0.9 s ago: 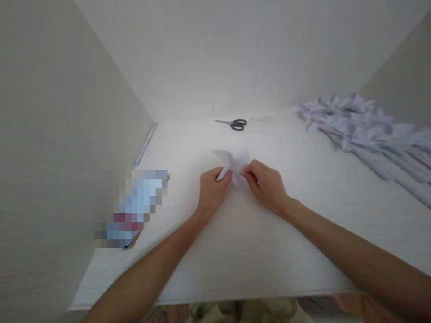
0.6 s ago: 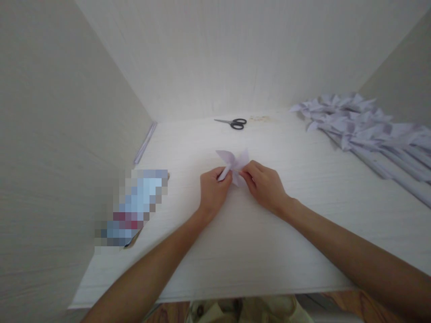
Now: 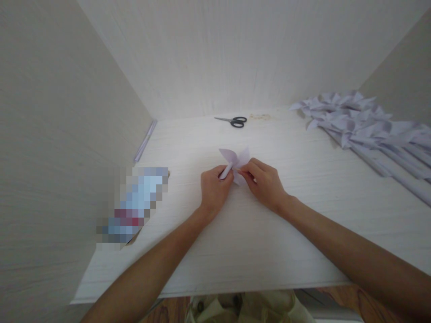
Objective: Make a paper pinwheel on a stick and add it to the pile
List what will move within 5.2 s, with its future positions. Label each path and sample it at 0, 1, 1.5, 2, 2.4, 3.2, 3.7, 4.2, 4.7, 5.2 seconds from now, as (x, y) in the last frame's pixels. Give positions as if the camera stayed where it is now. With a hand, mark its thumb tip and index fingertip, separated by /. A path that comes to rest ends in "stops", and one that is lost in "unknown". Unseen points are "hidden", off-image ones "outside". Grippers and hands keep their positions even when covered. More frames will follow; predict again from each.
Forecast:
right hand: (241, 170)/(242, 176) (241, 171)/(237, 171) (240, 172)/(237, 177) (237, 172)/(238, 176) (243, 173)/(230, 169) (239, 170)/(244, 177) (237, 171)/(245, 179) (237, 171)/(243, 178) (243, 169)/(244, 174) (243, 170)/(241, 174)

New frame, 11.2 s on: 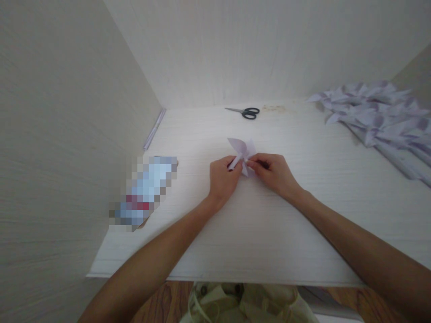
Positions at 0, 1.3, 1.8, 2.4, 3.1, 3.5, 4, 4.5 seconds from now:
right hand: (248, 163)/(247, 169) (250, 163)/(248, 168) (250, 163)/(248, 171) (251, 165)/(247, 168) (247, 163)/(252, 170) (248, 168)/(246, 166) (249, 171)/(247, 162) (249, 172)/(252, 167)

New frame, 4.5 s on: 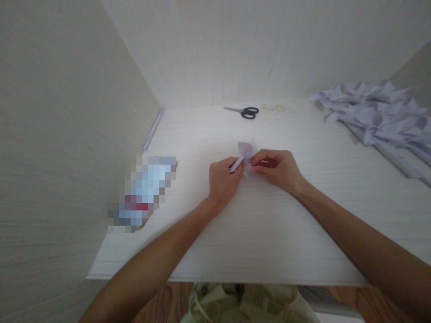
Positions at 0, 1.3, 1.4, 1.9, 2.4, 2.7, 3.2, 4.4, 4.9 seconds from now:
right hand: (249, 171)/(252, 167) (249, 169)/(252, 165) (249, 169)/(253, 166) (248, 171)/(247, 164) (252, 160)/(251, 164) (249, 163)/(249, 167) stops

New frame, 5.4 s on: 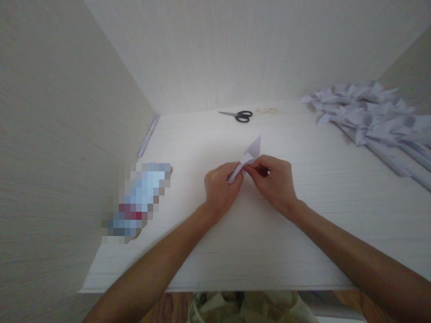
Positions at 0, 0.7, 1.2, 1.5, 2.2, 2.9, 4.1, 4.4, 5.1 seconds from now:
left hand: (239, 171)/(245, 165) (244, 173)/(245, 164) (245, 174)/(247, 166) (243, 174)/(248, 165) (245, 174)/(246, 166) (237, 169)/(246, 164) (237, 170)/(245, 169) (238, 169)/(247, 166) (246, 170)/(249, 156)
right hand: (246, 166)/(248, 173) (250, 169)/(250, 175) (248, 169)/(247, 175) (248, 169)/(248, 175) (250, 168)/(246, 174) (254, 164)/(243, 165) (252, 169)/(246, 171) stops

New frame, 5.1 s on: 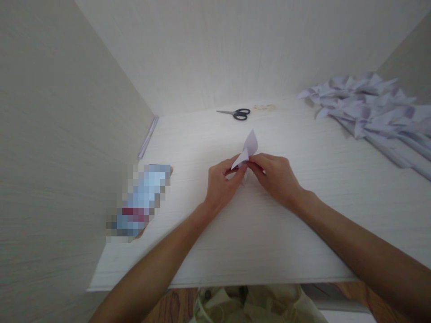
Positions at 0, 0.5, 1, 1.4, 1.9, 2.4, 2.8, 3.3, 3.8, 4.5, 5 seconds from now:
left hand: (245, 167)/(248, 154) (243, 169)/(249, 156) (240, 166)/(247, 156) (240, 164)/(245, 156) (241, 164)/(249, 161) (242, 163)/(248, 161) (242, 162)/(247, 166) (237, 159)/(244, 159) (238, 161)/(245, 161) (238, 161)/(243, 164) (238, 162)/(245, 160)

